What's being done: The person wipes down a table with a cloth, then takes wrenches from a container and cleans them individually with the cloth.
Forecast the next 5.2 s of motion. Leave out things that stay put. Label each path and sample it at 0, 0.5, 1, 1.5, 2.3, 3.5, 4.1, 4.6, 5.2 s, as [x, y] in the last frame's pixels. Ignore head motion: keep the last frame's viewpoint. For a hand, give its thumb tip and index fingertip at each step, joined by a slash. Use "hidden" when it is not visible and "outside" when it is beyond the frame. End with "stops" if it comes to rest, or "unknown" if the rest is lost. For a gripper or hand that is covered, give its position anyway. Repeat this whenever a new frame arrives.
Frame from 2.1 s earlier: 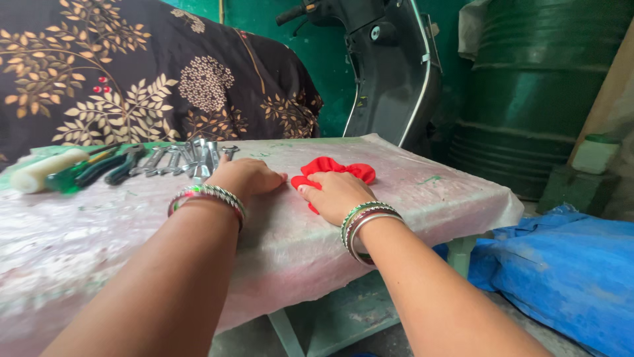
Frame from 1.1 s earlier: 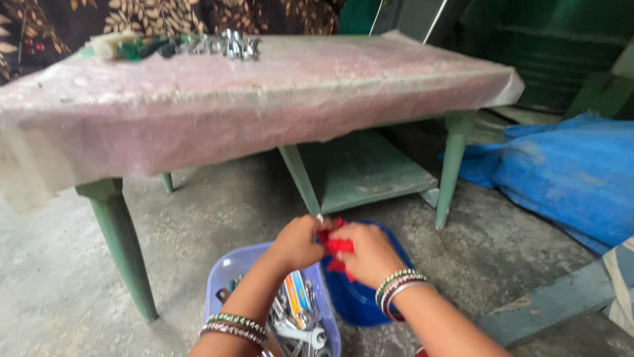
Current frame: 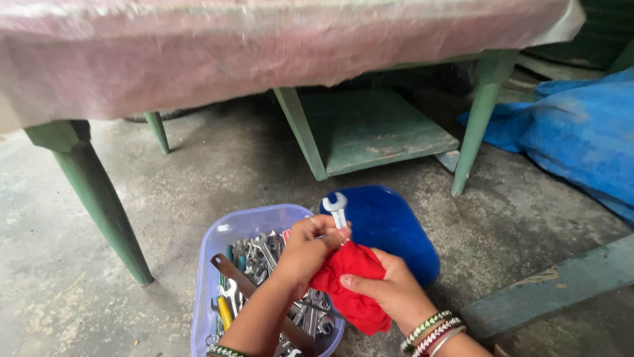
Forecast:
red cloth: [355, 283] [367, 285] [377, 243] [389, 238] [391, 228] [376, 217] [379, 224] [370, 213] [364, 219]
silver double open-ended wrench: [342, 230] [355, 229] [355, 264] [366, 248] [365, 235] hidden hidden [352, 232] hidden
left hand: [344, 233]/[348, 227] [354, 232]/[363, 229] [365, 251]/[364, 248] [375, 254]/[374, 262] [370, 237]/[366, 248] [359, 238]/[361, 235] [363, 248]/[363, 244] [361, 233]/[358, 237] [359, 236]/[359, 234]
right hand: [348, 271]/[343, 249] [367, 251]/[361, 252] [374, 223]/[369, 219] [396, 218]/[383, 216] [408, 213]/[395, 211] [376, 240]/[377, 215] [385, 250]/[368, 220] [376, 239]/[363, 215] [368, 246]/[359, 216]

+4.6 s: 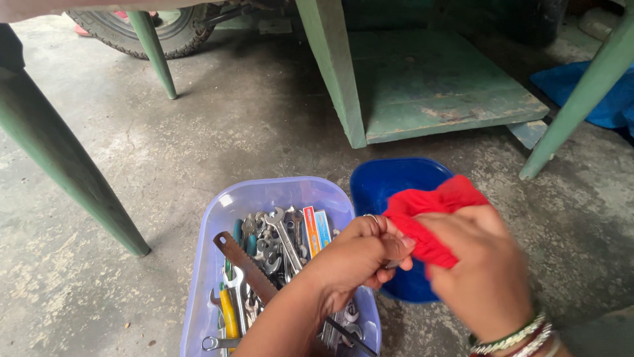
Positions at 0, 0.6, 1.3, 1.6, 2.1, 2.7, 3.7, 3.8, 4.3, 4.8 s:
red cloth: [431, 216] [421, 224] [427, 220] [446, 211] [482, 230] [452, 218] [424, 243] [444, 232] [420, 245] [455, 240]
silver double open-ended wrench: [411, 253] hidden hidden [407, 236] [418, 226] [411, 234] [357, 206] [352, 205] [383, 223] [416, 242]
left hand: [413, 242]/[406, 247] [410, 247]/[410, 244] [394, 251]/[400, 252] [401, 246]/[402, 249] [392, 247]/[397, 246] [403, 234]/[418, 254] [375, 200]/[376, 208] [361, 198]/[364, 205] [405, 246]/[423, 226] [404, 250]/[417, 240]
right hand: [435, 254]/[421, 219] [422, 263]/[413, 218] [424, 265]/[412, 226] [441, 246]/[436, 207] [469, 231]/[482, 198] [448, 251]/[451, 193] [420, 235]/[415, 214] [448, 222]/[444, 206] [430, 238]/[417, 219] [466, 216]/[464, 203]

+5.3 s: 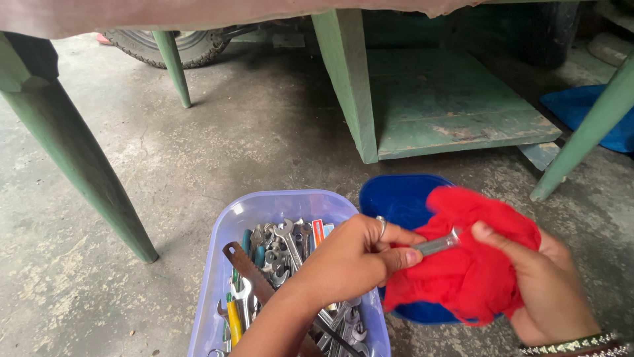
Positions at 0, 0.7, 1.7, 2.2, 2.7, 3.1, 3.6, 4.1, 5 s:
red cloth: [471, 258] [465, 265] [445, 271] [485, 259] [462, 257] [482, 259] [494, 264] [523, 239] [436, 242]
silver double open-ended wrench: [428, 248] [389, 232] [394, 237] [413, 256] [449, 245] [436, 261] [428, 250] [438, 246] hidden
left hand: [418, 258]/[425, 247] [385, 235]/[390, 229] [410, 247]/[393, 229] [375, 244]/[370, 227] [431, 264]/[416, 254] [420, 276]/[414, 260] [395, 266]/[394, 250] [419, 255]/[426, 266] [424, 262]/[427, 256]
right hand: [481, 231]/[473, 215] [506, 234]/[483, 225] [426, 275]/[426, 245] [465, 251]/[469, 229] [487, 236]/[465, 217] [494, 243]/[478, 226] [505, 235]/[503, 219] [526, 227]/[542, 205] [428, 277]/[422, 217]

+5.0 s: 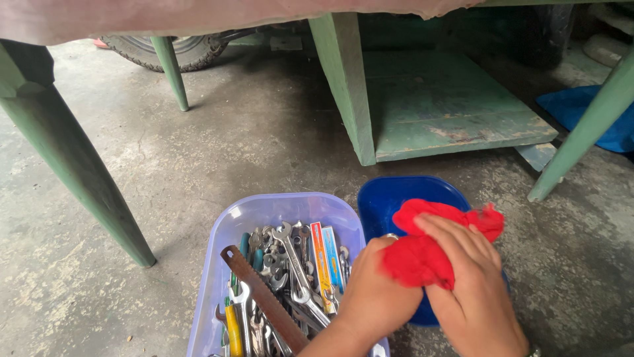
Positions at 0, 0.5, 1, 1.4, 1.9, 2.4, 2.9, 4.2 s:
red cloth: [436, 243] [438, 254] [432, 253] [404, 261] [431, 276] [434, 274] [454, 272] [480, 257]
silver double open-ended wrench: hidden hidden hidden [426, 256] [403, 252] [417, 243] [442, 256] [433, 246]
left hand: [424, 264]/[427, 257] [399, 260]/[406, 248] [407, 282]/[418, 277] [396, 277]/[406, 271] [381, 245]/[406, 232] [412, 235]/[391, 193] [419, 278]/[426, 247] [407, 252]/[397, 259]
right hand: [428, 278]/[422, 219] [477, 276]/[455, 223] [469, 260]/[458, 223] [402, 309]/[407, 230] [433, 284]/[435, 245] [422, 265]/[417, 241] [463, 245]/[447, 231] [470, 228]/[470, 223]

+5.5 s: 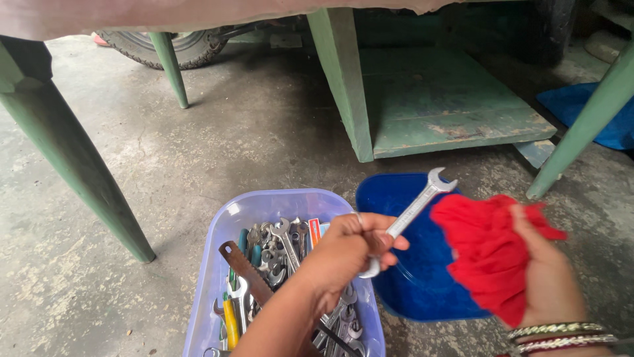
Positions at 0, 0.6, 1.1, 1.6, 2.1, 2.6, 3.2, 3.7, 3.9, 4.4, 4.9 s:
red cloth: [487, 253] [477, 263] [478, 259] [482, 262] [485, 262] [485, 254] [476, 262] [452, 257] [496, 243] [432, 250] [533, 246]
silver double open-ended wrench: [406, 220] [437, 248] [446, 239] [441, 246] [440, 243] [446, 231] [438, 243] [422, 224] [421, 224] [419, 238] [457, 224]
left hand: [389, 234]/[402, 229] [407, 265]/[425, 258] [394, 246]/[411, 260] [421, 264]/[420, 266] [417, 256]/[414, 262] [396, 246]/[415, 259] [409, 263]/[410, 259] [403, 238]/[404, 231] [399, 239]/[398, 231] [401, 242]/[403, 236] [423, 249]/[431, 238]
right hand: [523, 210]/[495, 208] [482, 222]/[464, 213] [494, 219]/[476, 211] [479, 225]/[466, 212] [480, 222]/[466, 213] [498, 216]/[485, 203] [473, 230]/[475, 217] [448, 252]/[480, 213] [489, 237]/[529, 191] [447, 277]/[433, 212] [533, 223]/[556, 198]

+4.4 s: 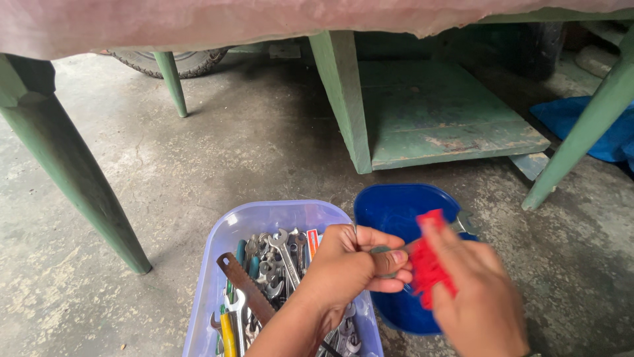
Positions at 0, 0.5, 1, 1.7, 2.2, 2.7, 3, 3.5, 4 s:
red cloth: [431, 260] [529, 256] outside outside outside outside outside outside outside
silver double open-ended wrench: [418, 248] [455, 235] outside outside outside hidden hidden hidden hidden
left hand: [400, 253]/[402, 246] [422, 260]/[430, 248] outside outside outside outside outside outside outside
right hand: [446, 287]/[431, 222] [530, 233]/[552, 208] outside outside outside outside outside outside outside

